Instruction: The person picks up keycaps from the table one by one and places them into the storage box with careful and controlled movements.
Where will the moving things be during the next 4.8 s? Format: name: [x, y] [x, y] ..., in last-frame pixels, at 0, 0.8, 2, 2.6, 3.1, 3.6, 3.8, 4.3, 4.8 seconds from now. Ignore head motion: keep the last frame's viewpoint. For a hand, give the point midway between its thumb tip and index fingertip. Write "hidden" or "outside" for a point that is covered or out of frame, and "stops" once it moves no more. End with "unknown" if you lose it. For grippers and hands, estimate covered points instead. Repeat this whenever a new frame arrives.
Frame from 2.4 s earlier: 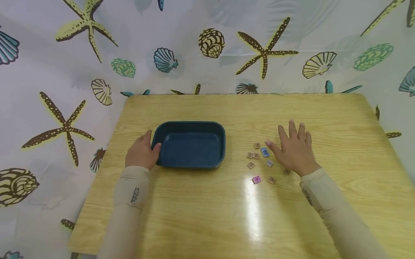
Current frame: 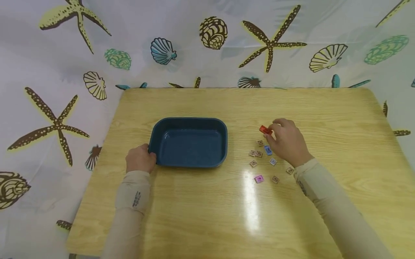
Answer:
red translucent keycap: [265, 130] [197, 131] [201, 142] stops
blue rectangular keycap: [268, 150] [268, 150] [268, 150] [268, 150] [268, 149] [269, 149] [268, 149] [249, 134] [213, 137]
right hand: [266, 134] [202, 132] [217, 124] [257, 125] [270, 151] [268, 149] [267, 148] [250, 135] [217, 136]

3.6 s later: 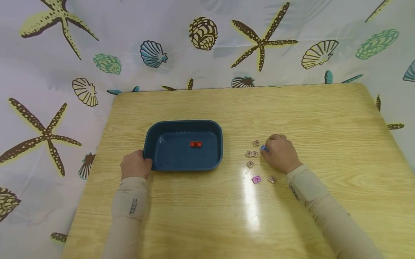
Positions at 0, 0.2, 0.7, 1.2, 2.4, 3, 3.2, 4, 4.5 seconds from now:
blue rectangular keycap: [264, 148] [263, 148] [243, 135] [207, 139] [203, 149] stops
right hand: [263, 149] [262, 148] [245, 136] [211, 138] [206, 141] [217, 136] [225, 134] [255, 138] [259, 140]

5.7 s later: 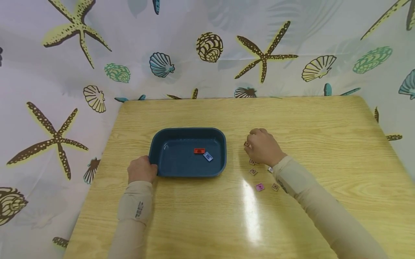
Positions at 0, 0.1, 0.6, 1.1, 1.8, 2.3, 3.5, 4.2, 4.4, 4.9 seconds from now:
brown square keycap: [246, 145] [241, 144] [216, 146] [210, 150] [209, 146] stops
brown square keycap: hidden hidden hidden hidden hidden hidden [258, 162] [258, 162] [257, 160] [244, 149]
right hand: [248, 146] [240, 145] [218, 145] [218, 145] [222, 144] [231, 142] [258, 160] [258, 162] [258, 160] [244, 151]

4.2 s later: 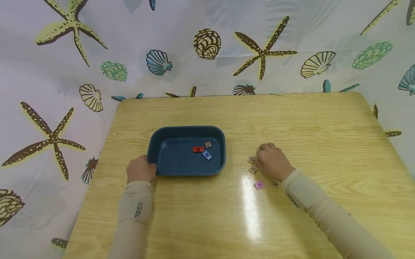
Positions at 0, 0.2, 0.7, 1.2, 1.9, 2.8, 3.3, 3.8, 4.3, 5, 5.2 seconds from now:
brown square keycap: [257, 160] [255, 158] [243, 148] [216, 145] [216, 157] stops
right hand: [257, 160] [257, 158] [243, 149] [218, 144] [219, 145] [232, 142] [244, 145] [258, 154] [272, 165] [269, 161] [268, 158]

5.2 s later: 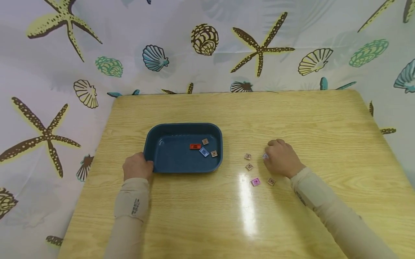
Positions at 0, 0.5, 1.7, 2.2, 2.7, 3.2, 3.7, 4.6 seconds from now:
light blue square keycap: [265, 156] [242, 141] [211, 144] stops
right hand: [265, 156] [244, 143] [215, 142] [222, 141] [240, 143] [250, 154] [247, 158] [247, 150]

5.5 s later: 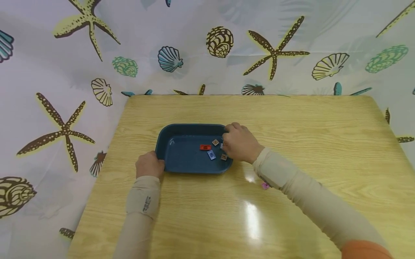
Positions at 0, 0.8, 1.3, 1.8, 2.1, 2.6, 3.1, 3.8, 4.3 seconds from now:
brown square keycap: hidden hidden hidden [298, 177] [298, 177] [298, 177] [299, 177] [269, 154] [222, 146]
right hand: [226, 145] [227, 144] [236, 143] [267, 146] [287, 156] [297, 174] [296, 176] [267, 154] [223, 147]

